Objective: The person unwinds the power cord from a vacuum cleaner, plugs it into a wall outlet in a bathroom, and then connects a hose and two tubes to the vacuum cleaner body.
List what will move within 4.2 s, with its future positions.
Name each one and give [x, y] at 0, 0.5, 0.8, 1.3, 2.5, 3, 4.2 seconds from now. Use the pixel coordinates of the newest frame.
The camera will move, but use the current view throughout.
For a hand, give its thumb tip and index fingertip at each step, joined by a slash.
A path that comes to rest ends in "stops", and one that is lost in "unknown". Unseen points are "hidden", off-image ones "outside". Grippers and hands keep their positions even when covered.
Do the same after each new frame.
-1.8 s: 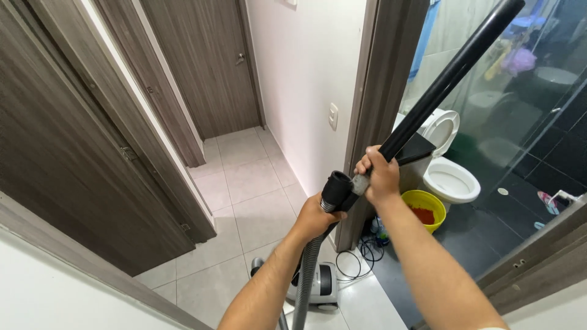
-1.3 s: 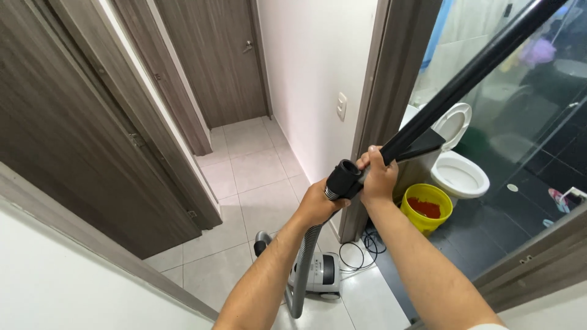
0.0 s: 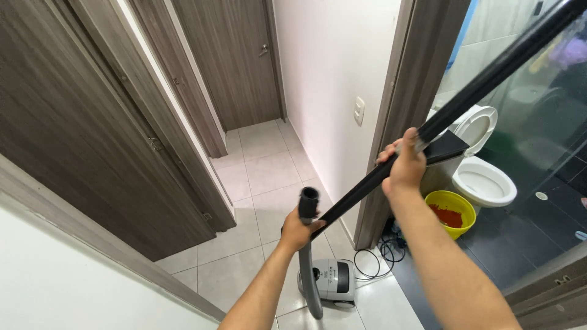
black vacuum tube wand: [413, 147] [429, 154] [439, 163] [428, 163] [440, 167] [402, 155] [329, 106]
gray ribbed vacuum hose: [312, 298] [282, 303] [274, 309] [282, 311] [275, 295] [322, 278] [306, 310]
left hand: [324, 224]/[316, 213] [307, 239]/[302, 229] [290, 243]/[288, 236] [301, 243]/[294, 231] [273, 217]/[270, 209] [291, 200]/[285, 191] [330, 196]/[324, 184]
right hand: [415, 129]/[396, 147] [446, 135]/[422, 150] [451, 141]/[431, 158] [417, 149]/[413, 166] [425, 150]/[426, 164] [381, 169]/[392, 155] [335, 243]/[332, 246]

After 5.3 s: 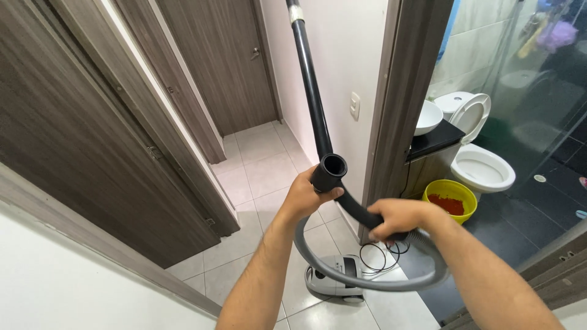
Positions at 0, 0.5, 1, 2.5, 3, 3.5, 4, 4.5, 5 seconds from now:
black vacuum tube wand: [307, 69] [310, 133] [284, 175] [284, 150] [301, 146] [309, 155] [326, 166] [334, 181] [329, 202]
gray ribbed vacuum hose: [353, 281] [374, 304] [379, 292] [354, 313] [348, 304] [352, 289] [319, 310] [283, 279] [268, 328]
left hand: [346, 193]/[335, 178] [346, 172]/[332, 160] [345, 187]/[334, 152] [353, 209]/[344, 198] [354, 204]/[344, 194] [336, 198]/[323, 189] [313, 202]/[303, 194] [308, 218]/[300, 219] [283, 220]/[283, 231]
right hand: [372, 239]/[373, 236] [360, 210]/[354, 175] [346, 193]/[353, 178] [363, 220]/[359, 220] [358, 221]/[363, 208] [356, 220]/[362, 217] [366, 229]/[372, 231] [372, 243]/[377, 246] [363, 270]/[371, 271]

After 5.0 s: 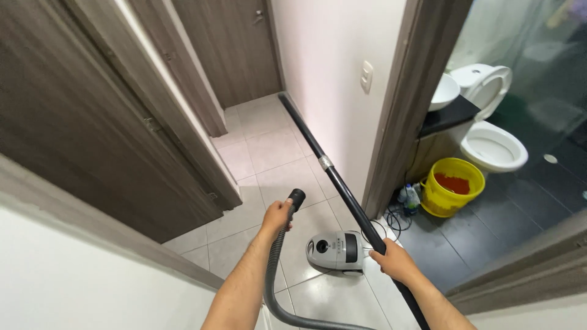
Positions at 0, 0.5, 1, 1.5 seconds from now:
gray ribbed vacuum hose: [273, 305] outside outside [318, 329]
left hand: [289, 199]/[288, 210] [317, 221]/[317, 228] [349, 261]/[337, 246] [316, 242]/[313, 228]
right hand: [370, 252]/[378, 253] [355, 254]/[362, 258] [354, 239]/[359, 242] [366, 235]/[374, 240]

